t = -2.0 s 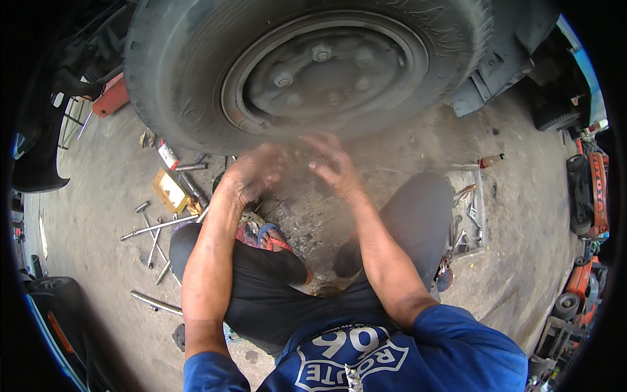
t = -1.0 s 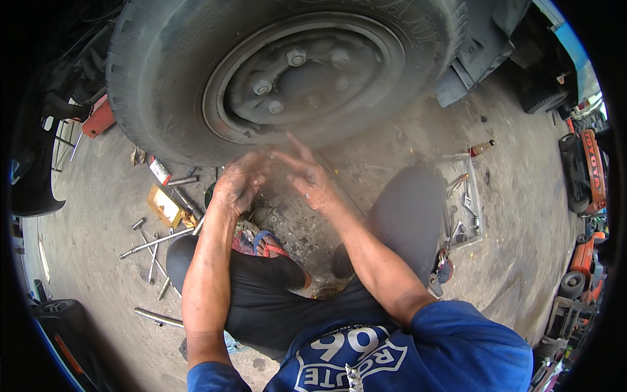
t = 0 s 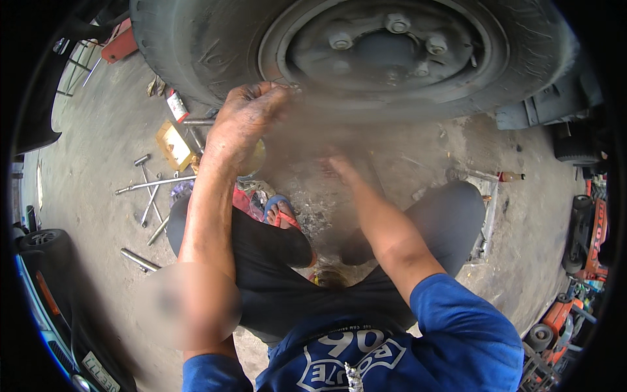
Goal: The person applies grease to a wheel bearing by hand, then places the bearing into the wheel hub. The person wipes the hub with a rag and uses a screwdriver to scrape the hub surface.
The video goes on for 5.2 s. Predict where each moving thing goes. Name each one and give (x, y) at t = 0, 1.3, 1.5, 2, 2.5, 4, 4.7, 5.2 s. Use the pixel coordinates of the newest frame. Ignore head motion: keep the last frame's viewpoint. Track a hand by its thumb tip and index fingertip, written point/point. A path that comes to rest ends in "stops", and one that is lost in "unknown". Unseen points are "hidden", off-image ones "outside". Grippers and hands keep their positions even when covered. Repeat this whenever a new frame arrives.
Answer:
small metal lug nut: (292, 89) (203, 93) (208, 88) (260, 81) (242, 78) (283, 96) (286, 98) (287, 102)
left hand: (287, 93)/(288, 100) (185, 98)/(200, 93) (190, 91)/(204, 89) (247, 90)/(255, 91) (226, 78)/(240, 78) (270, 94)/(277, 95) (271, 98)/(279, 99) (271, 103)/(280, 101)
right hand: (326, 161)/(325, 144) (247, 165)/(251, 167) (247, 166)/(251, 168) (251, 159)/(252, 159) (315, 141)/(305, 126) (336, 106)/(369, 78) (411, 106)/(402, 104) (423, 93)/(402, 85)

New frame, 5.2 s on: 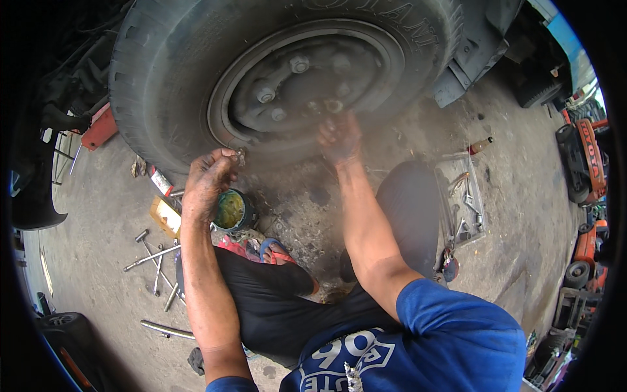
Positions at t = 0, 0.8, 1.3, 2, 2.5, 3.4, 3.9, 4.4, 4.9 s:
left hand: (228, 160)/(236, 157) (234, 162)/(241, 159) (239, 161)/(244, 162) (241, 161)/(248, 161) (238, 162)/(246, 162) (238, 161)/(246, 162) (243, 162)/(247, 169) (258, 165)/(261, 170) (262, 167)/(262, 174)
right hand: (352, 108)/(333, 109) (339, 116)/(335, 106) (321, 135)/(325, 113) (301, 144)/(313, 118) (294, 146)/(316, 117) (345, 120)/(335, 104) (343, 123)/(333, 110) (362, 116)/(328, 110) (361, 122)/(339, 107)

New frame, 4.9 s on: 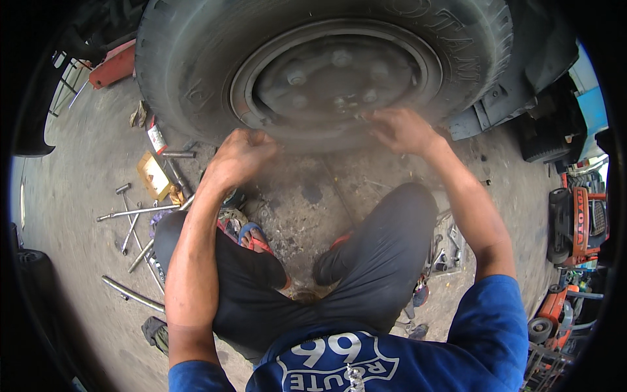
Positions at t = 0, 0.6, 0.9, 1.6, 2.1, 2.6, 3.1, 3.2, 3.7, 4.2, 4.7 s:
right hand: (379, 133)/(362, 111) (345, 153)/(347, 112) (303, 116)/(318, 105) (367, 135)/(363, 104) (375, 130)/(348, 103) (371, 148)/(359, 112) (360, 144)/(362, 119) (360, 133)/(362, 108) (381, 108)/(375, 110) (367, 92)/(366, 96) (340, 115)/(345, 107)

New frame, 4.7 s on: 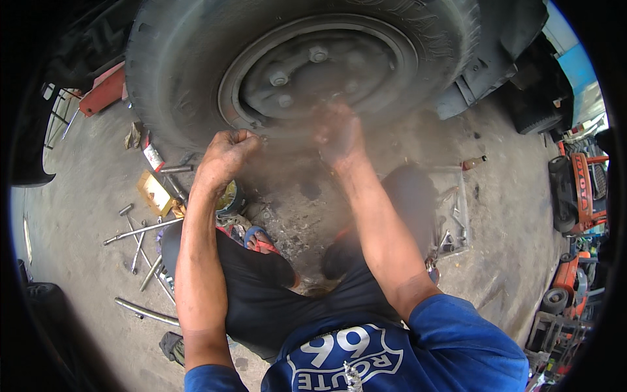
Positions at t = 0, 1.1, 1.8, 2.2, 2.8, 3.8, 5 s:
small metal lug nut: (262, 140) (254, 133) (249, 142) (258, 141) (223, 127) (249, 110) hidden
left hand: (256, 143)/(259, 149) (241, 131)/(248, 135) (241, 134)/(247, 136) (248, 134)/(252, 139) (210, 128)/(219, 130) (238, 110)/(243, 116) (233, 189)/(242, 186)
right hand: (325, 108)/(328, 101) (339, 118)/(330, 109) (284, 122)/(310, 99) (337, 145)/(327, 111) (326, 169)/(308, 144) (244, 206)/(233, 184) (261, 197)/(264, 209)

